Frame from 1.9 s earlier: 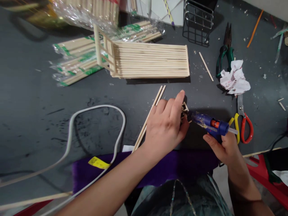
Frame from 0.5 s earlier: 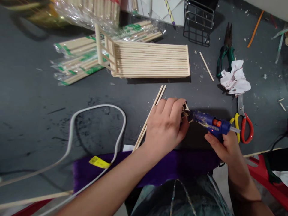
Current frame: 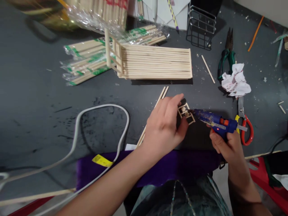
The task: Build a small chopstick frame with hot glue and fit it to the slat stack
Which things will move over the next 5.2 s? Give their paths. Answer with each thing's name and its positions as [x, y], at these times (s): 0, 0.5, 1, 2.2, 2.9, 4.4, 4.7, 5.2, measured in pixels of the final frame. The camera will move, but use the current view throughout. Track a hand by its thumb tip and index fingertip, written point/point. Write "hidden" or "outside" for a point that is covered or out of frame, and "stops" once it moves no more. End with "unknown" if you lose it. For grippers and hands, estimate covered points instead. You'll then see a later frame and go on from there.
blue hot glue gun: [219, 121] [220, 114] [214, 97] [212, 96] [213, 96] [215, 96] [217, 95] [214, 96]
left hand: [181, 115]/[185, 97] [174, 118]/[181, 113] [174, 119]/[182, 115] [175, 119]/[183, 112] stops

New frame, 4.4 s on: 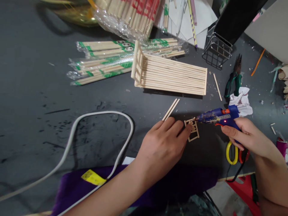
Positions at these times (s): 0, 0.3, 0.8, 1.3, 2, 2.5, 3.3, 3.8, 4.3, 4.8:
blue hot glue gun: [225, 116] [227, 115] [224, 116] [225, 116] [229, 118] [251, 120] [244, 121] [238, 121] stops
left hand: [183, 133]/[190, 127] [183, 133]/[190, 127] [183, 134]/[190, 127] [184, 134]/[191, 127] [184, 134]/[191, 127] [185, 132]/[192, 127] [186, 136]/[193, 130] [189, 138]/[193, 112] [194, 139]/[196, 128] [191, 139]/[193, 133]
right hand: [219, 128]/[234, 139] [221, 128]/[235, 137] [219, 128]/[234, 138] [220, 127]/[235, 139] [224, 130]/[235, 143] [256, 131]/[237, 130] [244, 130]/[228, 130] [231, 132]/[221, 129] stops

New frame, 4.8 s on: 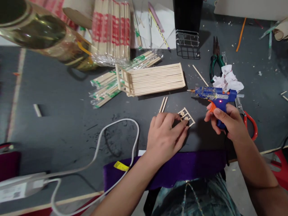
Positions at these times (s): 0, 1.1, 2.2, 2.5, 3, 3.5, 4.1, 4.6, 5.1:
left hand: [185, 127]/[188, 121] [187, 122]/[183, 122] [184, 121]/[184, 122] [184, 123]/[186, 122] [183, 120]/[182, 119] [184, 120]/[182, 121] [186, 119]/[182, 124] stops

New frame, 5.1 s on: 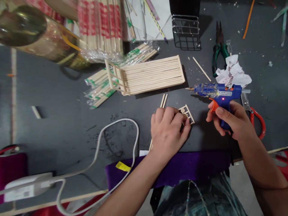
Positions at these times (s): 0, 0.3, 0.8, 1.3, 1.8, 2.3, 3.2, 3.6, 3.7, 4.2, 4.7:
blue hot glue gun: [223, 94] [224, 93] [223, 126] [216, 134] [218, 134] [218, 134] [219, 133] [219, 134] [220, 133] [229, 113] [221, 99]
left hand: [188, 118]/[184, 122] [187, 120]/[183, 122] [190, 129]/[178, 106] [188, 125]/[174, 98] [187, 125]/[173, 97] [187, 125]/[174, 97] [186, 124]/[174, 98] [186, 124]/[174, 98] [186, 124]/[174, 98] [186, 124]/[178, 108] [186, 126]/[175, 99]
right hand: [215, 108]/[209, 109] [216, 108]/[210, 109] [214, 138]/[211, 136] [208, 145]/[208, 144] [210, 145]/[210, 145] [210, 145]/[211, 147] [211, 144]/[210, 143] [211, 144]/[210, 143] [212, 143]/[211, 141] [231, 125]/[221, 122] [224, 110]/[219, 104]

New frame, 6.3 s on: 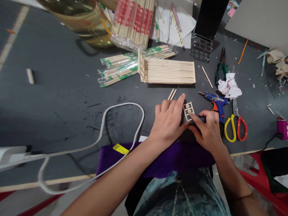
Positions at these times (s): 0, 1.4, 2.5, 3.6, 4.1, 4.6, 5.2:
right hand: [190, 126]/[190, 114] [192, 126]/[190, 116] [195, 120]/[189, 116] [195, 120]/[187, 116] [204, 118]/[197, 114] [196, 123]/[188, 117] [195, 123]/[188, 116]

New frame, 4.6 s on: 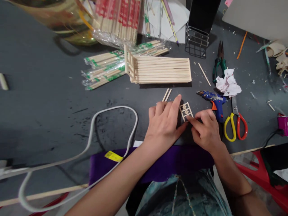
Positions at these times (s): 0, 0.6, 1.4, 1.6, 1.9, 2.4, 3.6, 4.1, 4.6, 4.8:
left hand: [184, 119]/[180, 96] [183, 120]/[180, 96] [183, 120]/[179, 97] [183, 120]/[179, 96] [183, 120]/[180, 96] [184, 120]/[180, 96] [187, 122]/[187, 118] stops
right hand: [194, 124]/[186, 118] [194, 124]/[186, 117] [195, 121]/[186, 116] [194, 121]/[186, 115] [193, 122]/[186, 117] [193, 122]/[187, 117] [199, 120]/[192, 116] [197, 120]/[191, 117] stops

